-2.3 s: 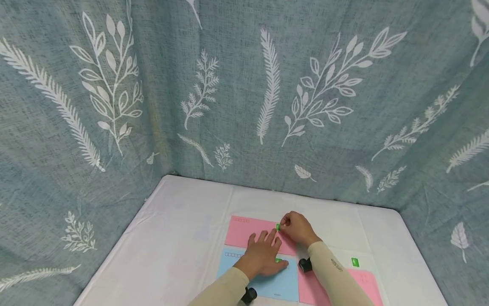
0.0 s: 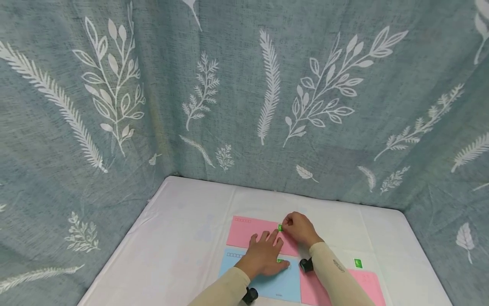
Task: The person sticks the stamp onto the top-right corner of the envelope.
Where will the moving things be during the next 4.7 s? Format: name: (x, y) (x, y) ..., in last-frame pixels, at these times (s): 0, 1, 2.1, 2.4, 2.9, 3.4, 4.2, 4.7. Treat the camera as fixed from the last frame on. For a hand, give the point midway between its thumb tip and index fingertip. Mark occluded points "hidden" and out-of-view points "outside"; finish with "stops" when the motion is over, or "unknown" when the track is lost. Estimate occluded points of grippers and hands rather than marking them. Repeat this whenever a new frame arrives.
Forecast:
left hand: (275, 248) (275, 247) (275, 248) (277, 248) (288, 258) (300, 266) (317, 282) (327, 294)
right hand: (273, 223) (274, 221) (280, 218) (287, 224) (303, 239) (325, 250) (353, 252) (348, 256)

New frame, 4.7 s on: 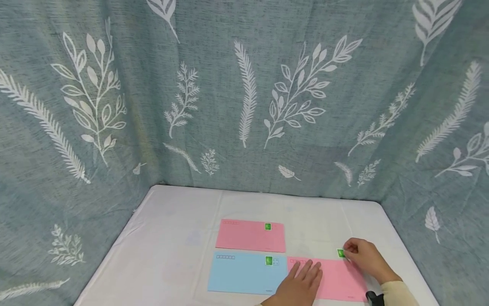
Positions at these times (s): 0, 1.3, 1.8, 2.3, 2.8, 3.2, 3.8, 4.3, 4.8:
green postage stamp: (342, 253) (341, 252) (341, 252) (340, 253) (341, 252) (342, 253) (344, 263) stops
left hand: (313, 284) (329, 293) (327, 290) (328, 295) stops
right hand: (331, 247) (330, 248) (330, 248) (331, 248) (330, 246) (331, 246) (332, 255) stops

